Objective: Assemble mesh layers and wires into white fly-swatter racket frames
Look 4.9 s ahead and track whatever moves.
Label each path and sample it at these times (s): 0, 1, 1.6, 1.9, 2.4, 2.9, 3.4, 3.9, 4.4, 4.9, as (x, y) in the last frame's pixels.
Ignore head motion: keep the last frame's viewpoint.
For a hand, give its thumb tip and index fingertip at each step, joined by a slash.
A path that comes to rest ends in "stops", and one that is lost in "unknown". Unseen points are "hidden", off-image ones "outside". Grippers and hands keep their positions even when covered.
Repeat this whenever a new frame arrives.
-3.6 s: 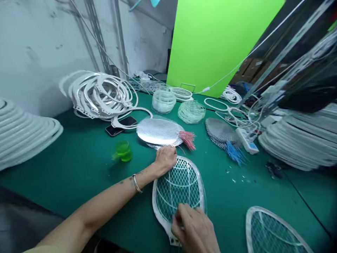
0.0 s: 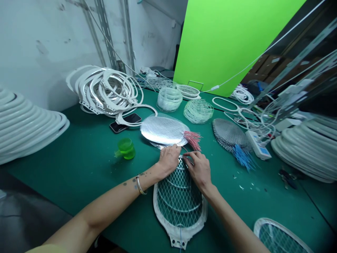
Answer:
white racket frame with mesh and blue wire: (180, 197) (174, 202) (174, 203) (174, 197) (175, 198) (177, 197) (177, 196) (178, 193) (177, 192) (178, 202)
left hand: (176, 154)/(179, 154) (178, 157)/(179, 158) (178, 159)/(180, 160) (173, 177)/(174, 177) (157, 228)/(161, 233) (161, 231)/(169, 234) (162, 234)/(168, 234) (154, 244)/(171, 239) (153, 243)/(171, 243) (163, 202)/(168, 174)
right hand: (186, 156)/(185, 155) (185, 161)/(188, 164) (184, 161)/(188, 162) (200, 190)/(201, 185) outside/(169, 252) outside outside (174, 234)/(184, 239) (176, 234)/(183, 239) (183, 239)/(200, 199)

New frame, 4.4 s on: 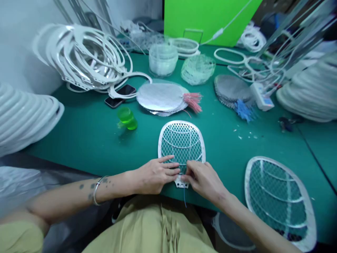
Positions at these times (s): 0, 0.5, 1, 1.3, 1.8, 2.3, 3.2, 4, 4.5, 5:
white racket frame with mesh and blue wire: (182, 149) (184, 156) (190, 157) stops
silver mesh sheet with red wire: hidden hidden (159, 95) (162, 97) (159, 93) (199, 157) (193, 161) (193, 157) (190, 157) (190, 156)
left hand: (166, 184)/(181, 183) (170, 158)/(171, 136) (170, 108)/(172, 103) (170, 96)/(164, 91) (172, 97)/(169, 84) (183, 164)/(196, 161) (181, 151)/(190, 146) (199, 148)/(198, 134) (197, 151)/(197, 134) (194, 151)/(197, 134)
right hand: (183, 177)/(190, 179) (189, 180)/(202, 151) (207, 167)/(202, 152) (185, 95)/(185, 97) (183, 81)/(187, 87) (207, 174)/(203, 168) (194, 177)/(193, 176) (193, 175)/(190, 172) (192, 178)/(197, 152) (186, 180)/(192, 148)

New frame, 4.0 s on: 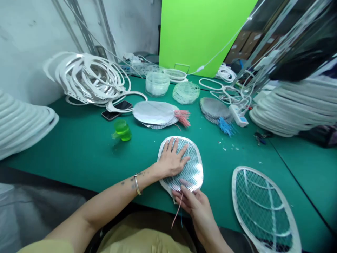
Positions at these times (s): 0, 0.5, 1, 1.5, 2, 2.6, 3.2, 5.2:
white racket frame with ribbed mesh: (264, 209) (264, 209) (264, 209) (264, 209) (264, 209) (264, 209) (264, 209) (266, 169)
left hand: (189, 158)/(187, 145) (187, 162)/(187, 145) (184, 161)/(186, 145) (171, 191)/(186, 187) (177, 226)/(179, 223) (180, 219)/(187, 219) (181, 207)/(186, 202) (195, 155)/(191, 146)
right hand: (182, 183)/(181, 182) (183, 187)/(186, 161) (177, 190)/(182, 157) (177, 193)/(172, 166) (177, 199)/(171, 166) (177, 200)/(171, 166) (178, 201)/(171, 165) (250, 194)/(278, 180)

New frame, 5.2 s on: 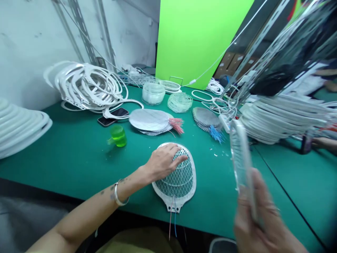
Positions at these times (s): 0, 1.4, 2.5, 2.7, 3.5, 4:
white racket frame with ribbed mesh: (242, 165) (175, 172) stops
left hand: (188, 158)/(184, 150) (157, 150)/(158, 151) (154, 160)/(151, 166) stops
right hand: (236, 193)/(256, 177) (196, 168)/(197, 170) (196, 174)/(197, 175) (198, 175)/(198, 177) (197, 177)/(198, 178) (196, 174)/(196, 178)

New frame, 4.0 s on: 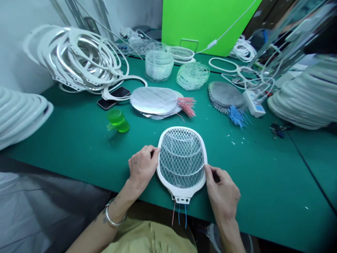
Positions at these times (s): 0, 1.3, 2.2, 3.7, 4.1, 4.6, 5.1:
left hand: (158, 149)/(156, 154) (161, 152)/(157, 154) (158, 151)/(157, 153) (159, 155)/(157, 158) (158, 155)/(156, 157) (170, 183)/(167, 148) (170, 183)/(167, 150)
right hand: (207, 165)/(207, 168) (208, 171)/(210, 176) (205, 176)/(210, 175) (205, 177)/(207, 183) (205, 176)/(210, 180) (189, 189)/(203, 164) (186, 190)/(201, 166)

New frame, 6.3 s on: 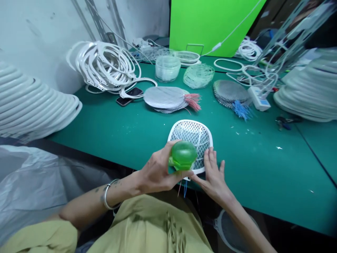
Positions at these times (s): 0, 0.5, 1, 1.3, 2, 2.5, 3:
small green bottle: (183, 156) (173, 157) (167, 147) (167, 125) (183, 110) (211, 114) (217, 123)
left hand: (191, 175)/(185, 150) (179, 166)/(173, 152) (172, 154)/(167, 144) (174, 133)/(168, 122) (189, 118)/(184, 110) (215, 123)/(212, 116) (225, 133)/(221, 126)

